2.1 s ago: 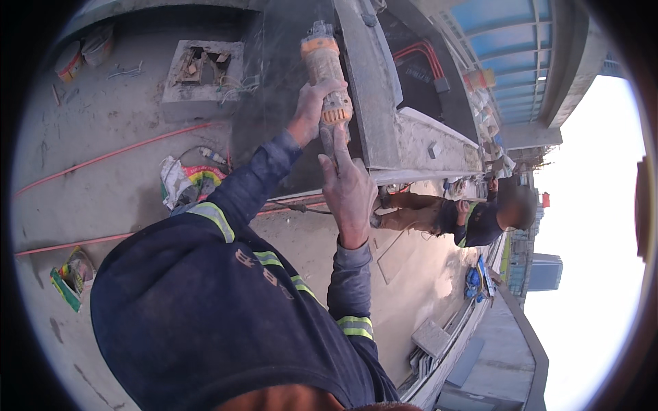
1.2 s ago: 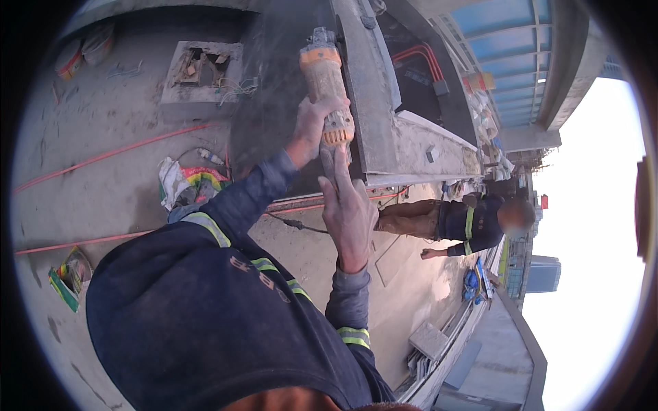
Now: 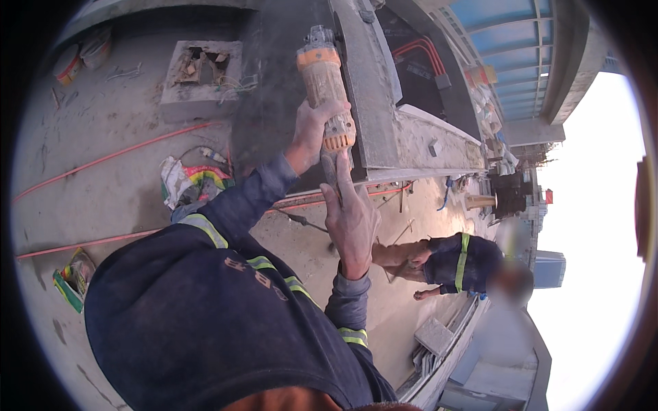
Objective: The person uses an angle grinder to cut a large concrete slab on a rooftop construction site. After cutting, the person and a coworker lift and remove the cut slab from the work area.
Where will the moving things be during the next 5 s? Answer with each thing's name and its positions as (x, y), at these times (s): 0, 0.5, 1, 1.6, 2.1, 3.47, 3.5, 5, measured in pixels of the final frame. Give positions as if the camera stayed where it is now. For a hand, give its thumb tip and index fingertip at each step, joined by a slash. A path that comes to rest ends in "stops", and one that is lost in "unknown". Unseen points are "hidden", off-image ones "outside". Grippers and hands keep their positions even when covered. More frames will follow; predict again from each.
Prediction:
left hand: (342, 102)/(342, 100) (341, 107)/(340, 104) (336, 103)/(337, 102) (340, 106)/(341, 102) (343, 111)/(340, 108) (324, 104)/(327, 106) (323, 101)/(326, 103) (335, 113)/(336, 111)

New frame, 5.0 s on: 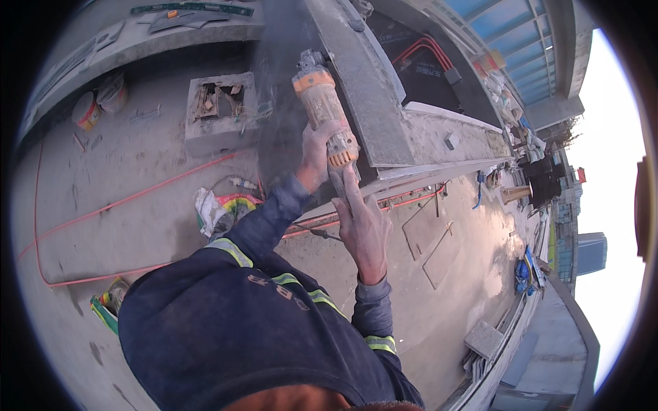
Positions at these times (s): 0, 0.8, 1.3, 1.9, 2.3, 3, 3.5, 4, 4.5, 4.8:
orange angle grinder: (325, 109) (326, 111) (327, 113) (328, 108) (330, 115) (326, 110) (329, 119) (326, 110) (328, 113) (331, 125)
left hand: (338, 121)/(341, 119) (339, 123)/(342, 121) (344, 128)/(343, 123) (345, 119)/(342, 113) (346, 125)/(343, 121) (346, 123)/(339, 115) (343, 122)/(346, 121) (338, 112)/(345, 116) (339, 113)/(346, 118) (343, 124)/(351, 129)
right hand: (339, 203)/(352, 166) (340, 207)/(353, 169) (340, 209)/(354, 173) (341, 198)/(353, 163) (350, 201)/(360, 167) (349, 196)/(360, 163) (346, 215)/(359, 180) (342, 204)/(355, 169) (344, 209)/(358, 173) (346, 221)/(361, 185)

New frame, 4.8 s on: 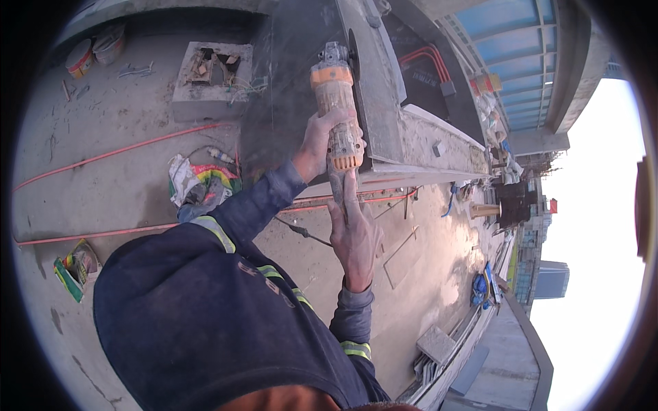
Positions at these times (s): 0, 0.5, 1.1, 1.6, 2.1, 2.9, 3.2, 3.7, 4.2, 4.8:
orange angle grinder: (336, 108) (334, 95) (333, 94) (336, 102) (335, 113) (336, 106) (337, 118) (338, 108) stops
left hand: (348, 109)/(353, 116) (345, 95)/(350, 105) (345, 96)/(350, 104) (346, 104)/(351, 110) (347, 115)/(352, 122) (346, 108)/(351, 114) (348, 121)/(353, 127) (347, 110)/(353, 118) stops
right hand: (333, 204)/(353, 172) (333, 189)/(353, 155) (332, 188)/(352, 155) (333, 198)/(355, 165) (332, 212)/(355, 178) (333, 204)/(355, 169) (333, 217)/(356, 184) (334, 206)/(356, 173) stops

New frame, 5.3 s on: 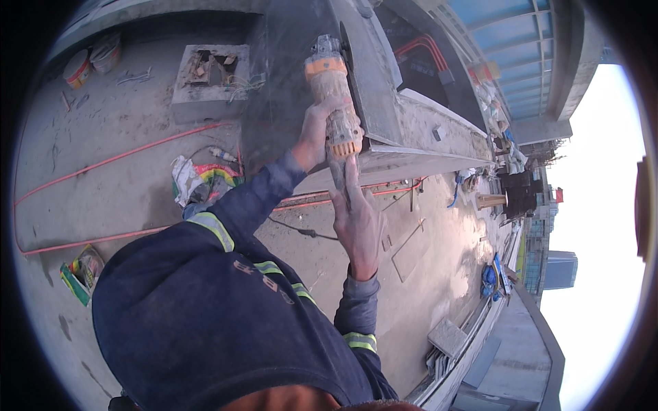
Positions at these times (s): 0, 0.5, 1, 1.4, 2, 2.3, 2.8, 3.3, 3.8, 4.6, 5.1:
orange angle grinder: (333, 97) (333, 102) (333, 103) (332, 93) (332, 95) (335, 110) (334, 107) (334, 99) (331, 99) (333, 106) (333, 104)
left hand: (343, 99)/(349, 107) (343, 105)/(350, 112) (343, 103)/(349, 112) (341, 93)/(347, 101) (341, 97)/(348, 105) (344, 112)/(350, 119) (343, 108)/(350, 116) (342, 100)/(349, 108) (340, 103)/(346, 109) (341, 111)/(347, 116) (341, 106)/(347, 112)
right hand: (336, 195)/(356, 159) (336, 202)/(356, 166) (334, 203)/(355, 167) (335, 189)/(354, 154) (333, 195)/(352, 159) (335, 212)/(355, 177) (335, 208)/(356, 173) (334, 198)/(355, 163) (333, 200)/(353, 165) (333, 210)/(354, 174) (334, 204)/(353, 169)

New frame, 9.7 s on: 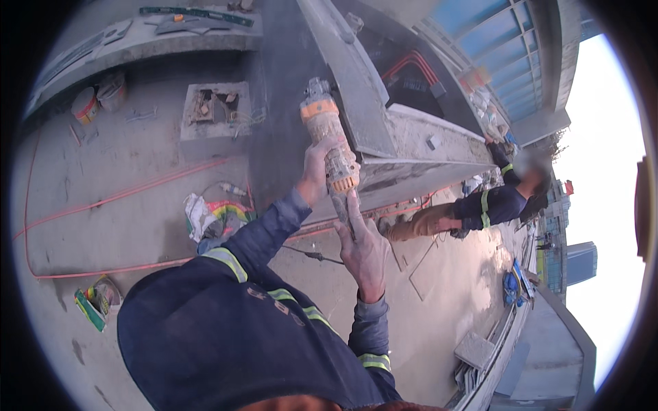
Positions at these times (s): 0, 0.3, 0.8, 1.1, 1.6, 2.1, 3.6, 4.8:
right hand: (340, 227)/(355, 192) (338, 234)/(356, 198) (336, 228)/(353, 193) (337, 229)/(354, 194) (342, 237)/(358, 202) (342, 240)/(358, 206) (341, 228)/(358, 193) (342, 234)/(359, 201)

